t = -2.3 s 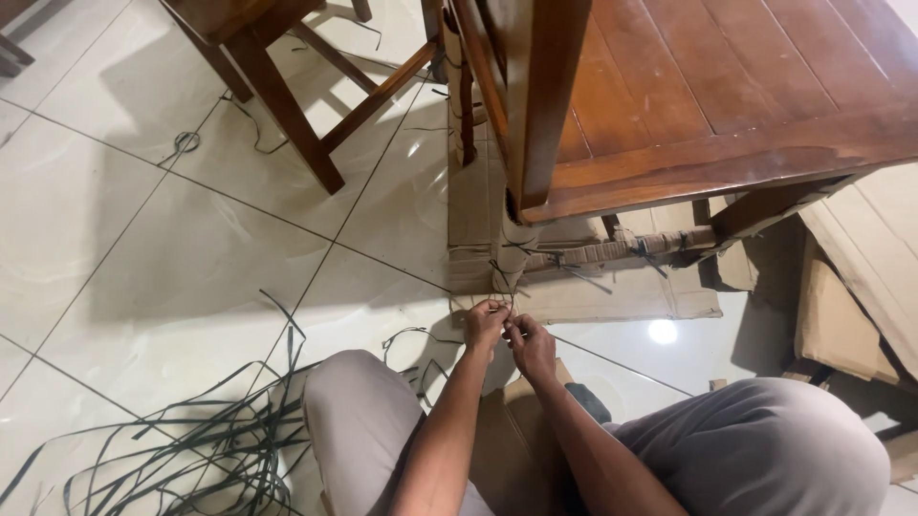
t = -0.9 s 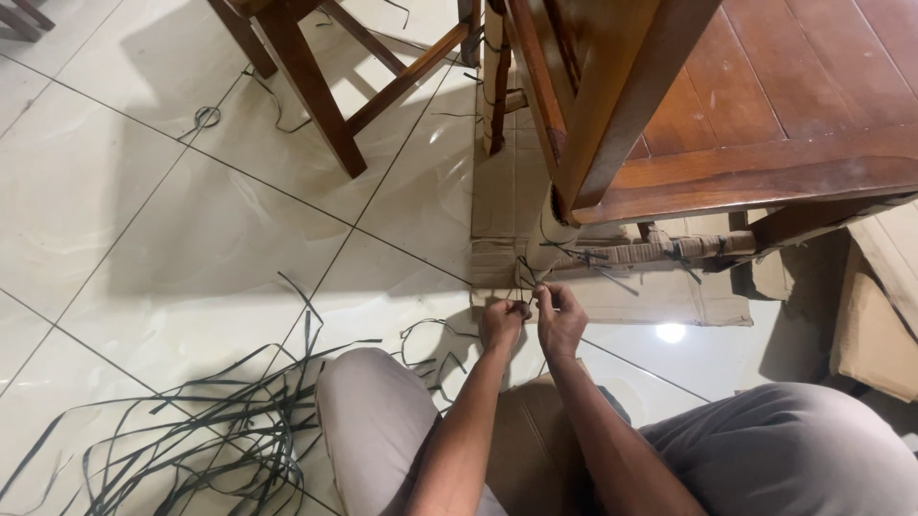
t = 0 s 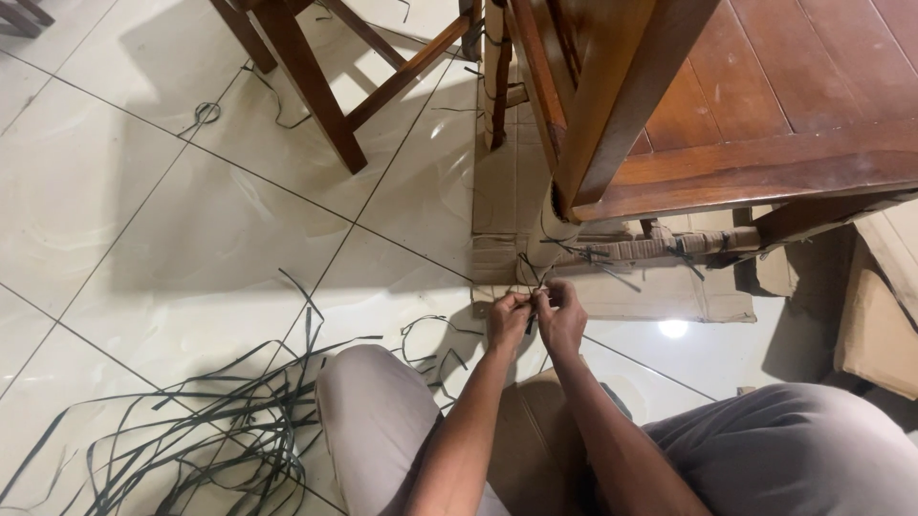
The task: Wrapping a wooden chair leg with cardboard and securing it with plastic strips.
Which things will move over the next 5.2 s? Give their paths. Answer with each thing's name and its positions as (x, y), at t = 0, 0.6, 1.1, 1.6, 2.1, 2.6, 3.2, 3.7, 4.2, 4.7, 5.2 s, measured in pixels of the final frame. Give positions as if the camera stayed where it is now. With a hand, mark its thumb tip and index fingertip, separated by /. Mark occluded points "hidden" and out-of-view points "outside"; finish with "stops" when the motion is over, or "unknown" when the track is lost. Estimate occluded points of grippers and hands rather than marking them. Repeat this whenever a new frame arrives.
left hand: (529, 306)/(534, 300) (529, 307)/(535, 302) (529, 306)/(532, 300) (527, 302)/(529, 294) (526, 303)/(528, 301) (511, 290)/(520, 288) (532, 296)/(531, 290) (518, 287)/(515, 287) (527, 286)/(515, 279) (524, 288)/(510, 281) (518, 283)/(519, 284)
right hand: (538, 293)/(547, 285) (533, 294)/(534, 295) (532, 289)/(531, 294) (541, 299)/(538, 293) (537, 303)/(530, 297) stops

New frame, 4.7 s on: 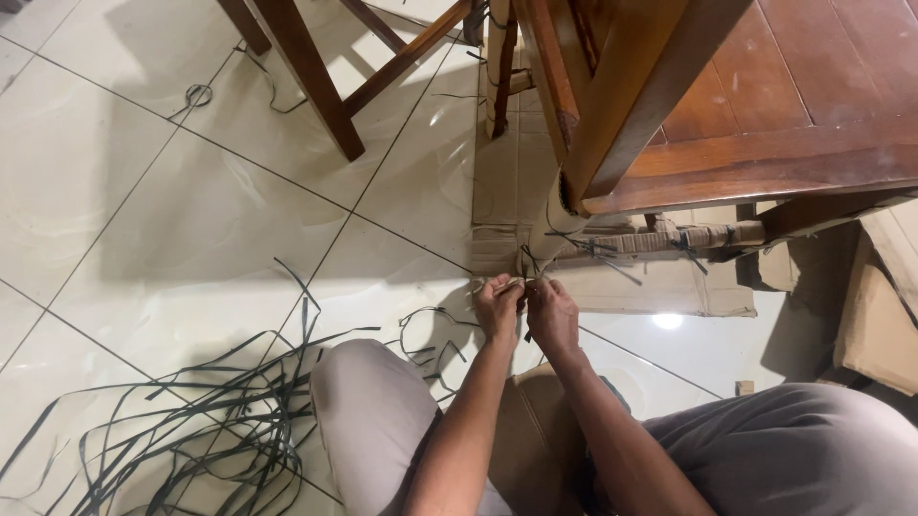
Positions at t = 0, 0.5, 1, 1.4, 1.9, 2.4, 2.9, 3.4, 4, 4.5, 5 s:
left hand: (522, 283)/(508, 276) (517, 278)/(517, 279) (501, 275)/(503, 277) (491, 255)/(493, 263) (488, 259)/(489, 268) (523, 284)/(521, 288) (520, 287)/(521, 293) (516, 296)/(521, 285) (521, 289)/(521, 285) (517, 277)/(516, 279) (517, 276)/(520, 278)
right hand: (533, 294)/(528, 288) (526, 294)/(526, 291) (539, 291)/(539, 289) (556, 286)/(558, 289) (550, 294)/(553, 299) (520, 308)/(523, 308) (524, 280)/(530, 282) stops

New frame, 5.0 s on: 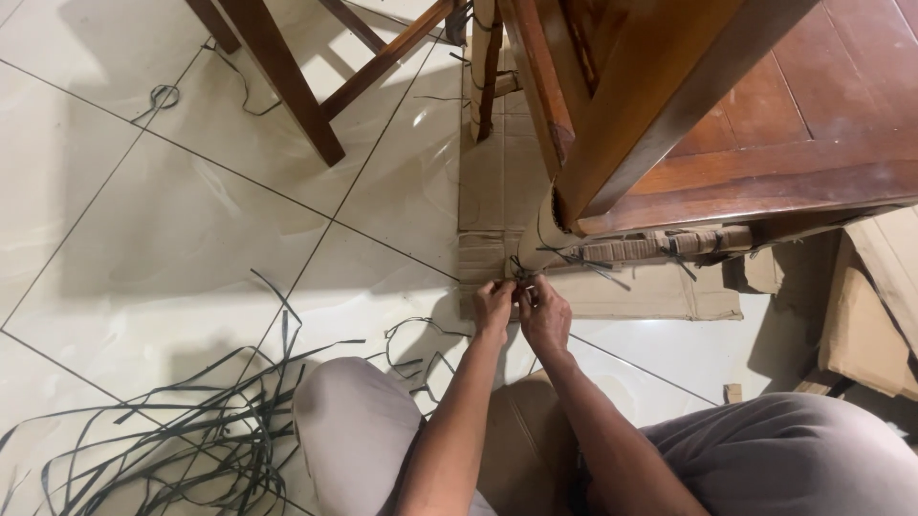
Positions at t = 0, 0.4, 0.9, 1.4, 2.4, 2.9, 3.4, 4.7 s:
wooden chair with cardboard-wrapped legs: (703, 93) (703, 93) (703, 93) (703, 93) (703, 93) (703, 93) (703, 93) (698, 53)
left hand: (510, 282)/(513, 284) (512, 283)/(512, 283) (515, 284)/(513, 284) (495, 273)/(499, 274) (495, 252)/(499, 257) (498, 250)/(499, 254) (509, 242)/(512, 237) (569, 261)/(525, 234)
right hand: (523, 292)/(525, 292) (522, 293)/(519, 295) (519, 292)/(521, 291) (526, 287)/(528, 288) (527, 297)/(529, 289) (534, 304)/(533, 298) (554, 308)/(552, 306) (814, 202)/(824, 188)

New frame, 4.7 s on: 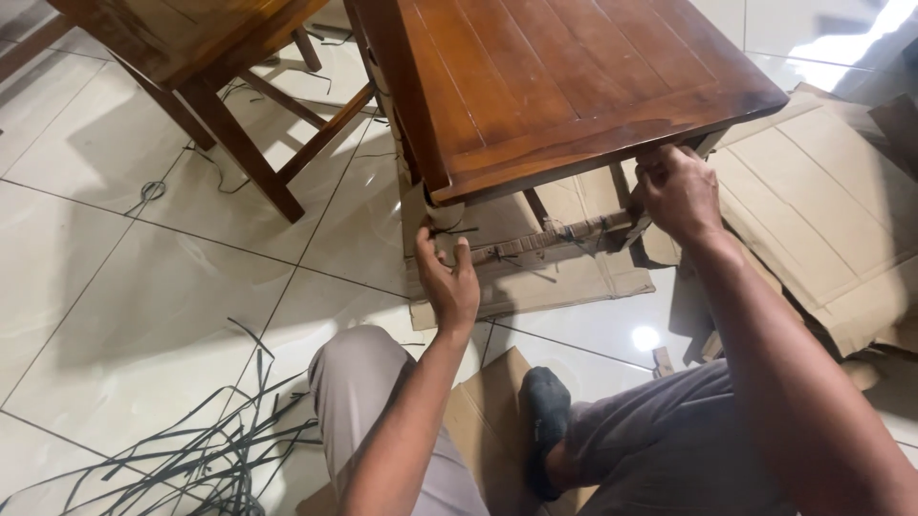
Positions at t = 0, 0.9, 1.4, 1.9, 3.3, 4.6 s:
wooden chair with cardboard-wrapped legs: (545, 89) (544, 87) (550, 98) (533, 107) (518, 118) (507, 104)
flat cardboard floor sheet: (516, 218) (516, 218) (516, 218) (516, 218) (489, 234) (487, 244)
left hand: (463, 244)/(431, 230) (455, 226)/(424, 206) (461, 235)/(426, 217) (432, 239)/(416, 227) (396, 233)/(382, 208) (535, 257)/(524, 223)
right hand: (638, 177)/(644, 166) (775, 115)/(743, 105) (735, 139)/(714, 146) (716, 158)/(696, 158) (655, 261)/(657, 250) (635, 260)/(619, 239)

